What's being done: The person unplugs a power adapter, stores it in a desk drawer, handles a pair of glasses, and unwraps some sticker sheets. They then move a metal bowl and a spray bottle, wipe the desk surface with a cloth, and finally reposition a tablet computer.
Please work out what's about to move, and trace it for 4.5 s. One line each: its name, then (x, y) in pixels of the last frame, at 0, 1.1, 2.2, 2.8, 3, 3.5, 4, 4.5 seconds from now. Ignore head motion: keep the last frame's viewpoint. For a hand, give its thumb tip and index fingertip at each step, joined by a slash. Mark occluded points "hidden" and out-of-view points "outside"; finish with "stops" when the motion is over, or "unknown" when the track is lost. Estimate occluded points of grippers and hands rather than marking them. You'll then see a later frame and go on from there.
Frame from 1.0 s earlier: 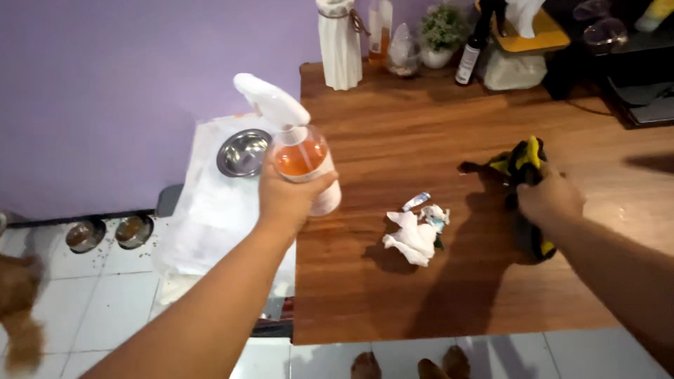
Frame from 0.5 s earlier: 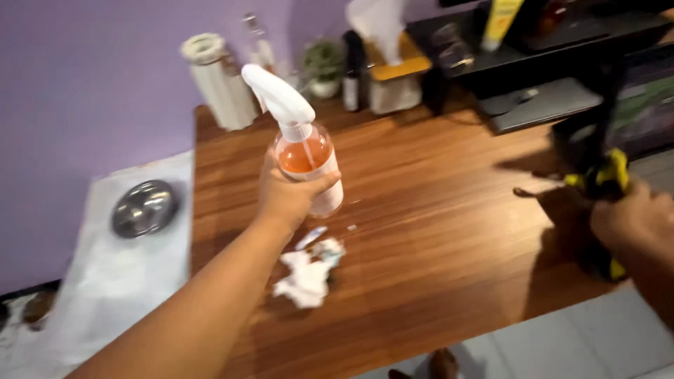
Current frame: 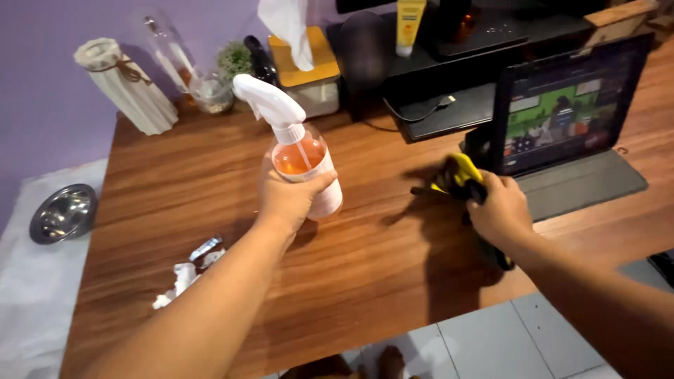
spray bottle with orange liquid: (299, 158) (373, 144) (420, 130) (420, 130) (420, 130) (420, 130) (420, 130) hidden
yellow and black cloth: (474, 202) (573, 223) (507, 222) (514, 246) (530, 229) (542, 192) (671, 137) outside
tablet with folio case: (569, 111) (569, 111) (569, 111) (567, 115) (580, 106) outside outside outside
left hand: (334, 174)/(297, 143) (401, 163)/(373, 125) (495, 162)/(481, 168) (514, 189)/(507, 195) (532, 173)/(523, 179) (568, 143)/(560, 149) outside outside
right hand: (473, 199)/(481, 171) (579, 215)/(562, 218) (629, 66)/(619, 82) (644, 32)/(604, 46) (673, 21)/(634, 38) outside outside outside

